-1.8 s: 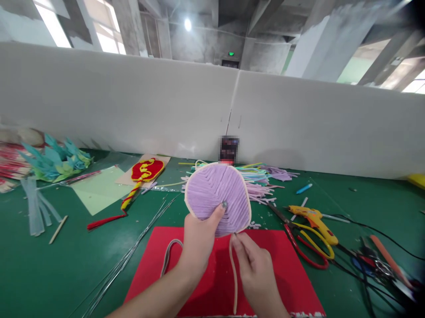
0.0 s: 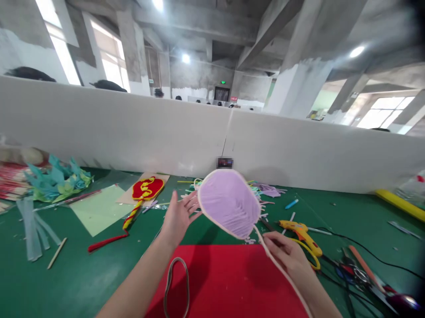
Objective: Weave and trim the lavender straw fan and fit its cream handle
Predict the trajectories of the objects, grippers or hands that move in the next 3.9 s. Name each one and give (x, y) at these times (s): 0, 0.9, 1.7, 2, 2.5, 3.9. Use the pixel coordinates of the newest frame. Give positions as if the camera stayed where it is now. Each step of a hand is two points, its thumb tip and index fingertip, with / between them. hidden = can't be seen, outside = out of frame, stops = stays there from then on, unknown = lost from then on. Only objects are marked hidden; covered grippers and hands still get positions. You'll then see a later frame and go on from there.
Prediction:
lavender woven fan with cream trim: (229, 203) (217, 275) (223, 250) (220, 260) (217, 244) (223, 202)
left hand: (179, 191)/(199, 191) (182, 189)/(196, 189) (183, 189)/(197, 188) (182, 189)/(196, 188) (182, 188)/(196, 188) (212, 205)/(214, 197)
right hand: (261, 238)/(257, 240) (266, 263)/(265, 274) (262, 264)/(262, 276) (262, 272)/(260, 282) (262, 270)/(258, 279) (229, 249)/(227, 253)

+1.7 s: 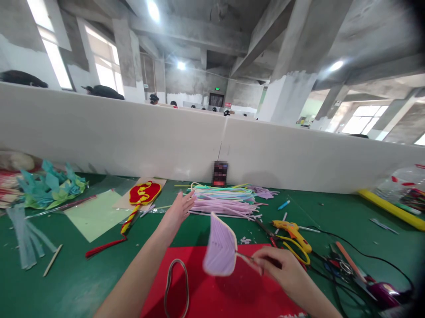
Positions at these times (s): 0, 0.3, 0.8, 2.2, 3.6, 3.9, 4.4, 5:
lavender woven fan with cream trim: (221, 247) (219, 257) (216, 242) (220, 203) (223, 208) (216, 210) (243, 234) (246, 234)
left hand: (182, 192)/(195, 191) (181, 192)/(195, 191) (182, 191)/(194, 191) (210, 205)/(212, 198) (223, 220)/(225, 218) (221, 215)/(221, 214) (242, 234)/(242, 234) (241, 235)/(240, 237)
right hand: (257, 258)/(257, 270) (257, 265)/(256, 276) (257, 264)/(254, 272) (227, 246)/(225, 251) (237, 258)/(233, 269) (238, 257)/(234, 265) (248, 245)/(245, 239) (250, 245)/(248, 240)

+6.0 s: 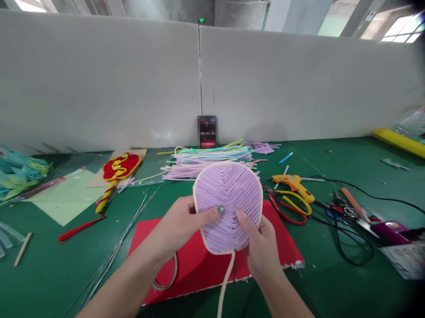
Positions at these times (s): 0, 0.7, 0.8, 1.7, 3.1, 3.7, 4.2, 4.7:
lavender woven fan with cream trim: (227, 207) (230, 210) (230, 210) (196, 188) (208, 199) (197, 199) (198, 200) (204, 201)
left hand: (223, 209)/(225, 202) (223, 211)/(226, 205) (224, 210)/(226, 205) (185, 193)/(189, 188) (210, 206)/(202, 194) (202, 203)/(198, 196) (203, 205)/(197, 198) (209, 207)/(202, 199)
right hand: (237, 211)/(231, 206) (236, 216)/(235, 208) (236, 215)/(234, 209) (238, 242)/(233, 235) (253, 223)/(261, 235) (244, 226)/(238, 221) (249, 227)/(239, 220) (242, 228)/(240, 232)

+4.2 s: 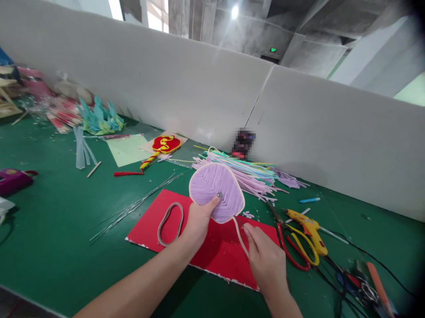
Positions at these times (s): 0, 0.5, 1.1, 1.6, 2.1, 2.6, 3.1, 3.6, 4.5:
lavender woven fan with cream trim: (216, 192) (221, 194) (216, 198) (223, 198) (220, 199) (219, 194) (225, 198) (222, 198) (238, 185)
left hand: (220, 196)/(215, 190) (224, 200)/(219, 193) (220, 199)/(216, 193) (226, 203)/(221, 195) (224, 202)/(219, 194) (220, 195)/(216, 188) (225, 200)/(220, 191) (223, 199)/(218, 191) (225, 196)/(231, 192)
right hand: (250, 235)/(243, 225) (244, 230)/(240, 236) (250, 236)/(244, 225) (244, 232)/(239, 236) (257, 238)/(246, 227) (247, 233)/(241, 227) (246, 235)/(242, 243) (255, 239)/(246, 228) (260, 230)/(255, 226)

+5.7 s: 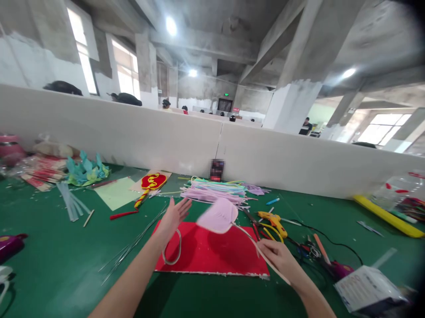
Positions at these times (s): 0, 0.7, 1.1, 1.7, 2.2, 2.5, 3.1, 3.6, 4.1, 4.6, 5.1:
lavender woven fan with cream trim: (218, 216) (180, 282) (190, 226) (194, 225) (225, 195) (224, 196) (211, 189) (210, 200) (237, 204) (244, 207) (250, 211)
left hand: (174, 198)/(189, 196) (169, 190)/(184, 188) (170, 191)/(184, 188) (169, 191)/(183, 190) (168, 190)/(184, 190) (168, 191)/(184, 191) (195, 203)/(210, 206) (205, 208)/(207, 210) (202, 219)/(203, 217) (209, 236)/(207, 251) (204, 235)/(204, 235)
right hand: (255, 243)/(256, 256) (248, 254)/(249, 273) (251, 252)/(245, 261) (256, 241)/(251, 245) (252, 238)/(254, 253) (251, 237)/(253, 252) (230, 240)/(229, 252) (234, 223)/(224, 228) (230, 214)/(227, 217) (230, 218)/(230, 219) (236, 216)/(237, 216)

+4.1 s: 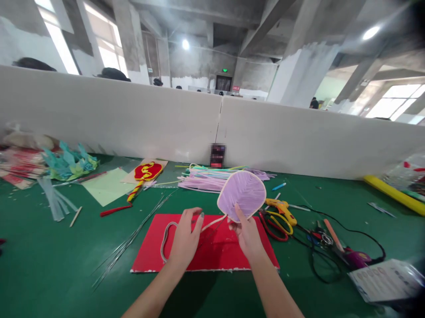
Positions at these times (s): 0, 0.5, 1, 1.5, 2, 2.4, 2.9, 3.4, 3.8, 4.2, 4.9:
lavender woven fan with cream trim: (242, 195) (250, 199) (258, 203) (256, 202) (253, 202) (253, 201) (240, 204) (213, 212) (209, 222) (211, 229) (216, 223)
left hand: (202, 215)/(203, 211) (210, 233)/(209, 249) (205, 233)/(205, 232) (206, 240)/(206, 239) (209, 250)/(211, 254) (212, 254)/(213, 259) (199, 238)/(199, 258) (206, 215)/(207, 214) (208, 222)/(210, 217) (209, 230)/(213, 222) (211, 233)/(213, 227)
right hand: (235, 207)/(231, 210) (235, 212)/(234, 213) (241, 209)/(242, 208) (239, 209)/(241, 208) (239, 210)/(241, 218) (239, 211)/(241, 217) (234, 214)/(235, 220) (220, 217)/(216, 218) (215, 222)/(212, 220) (214, 223)/(212, 220) (212, 226)/(214, 219)

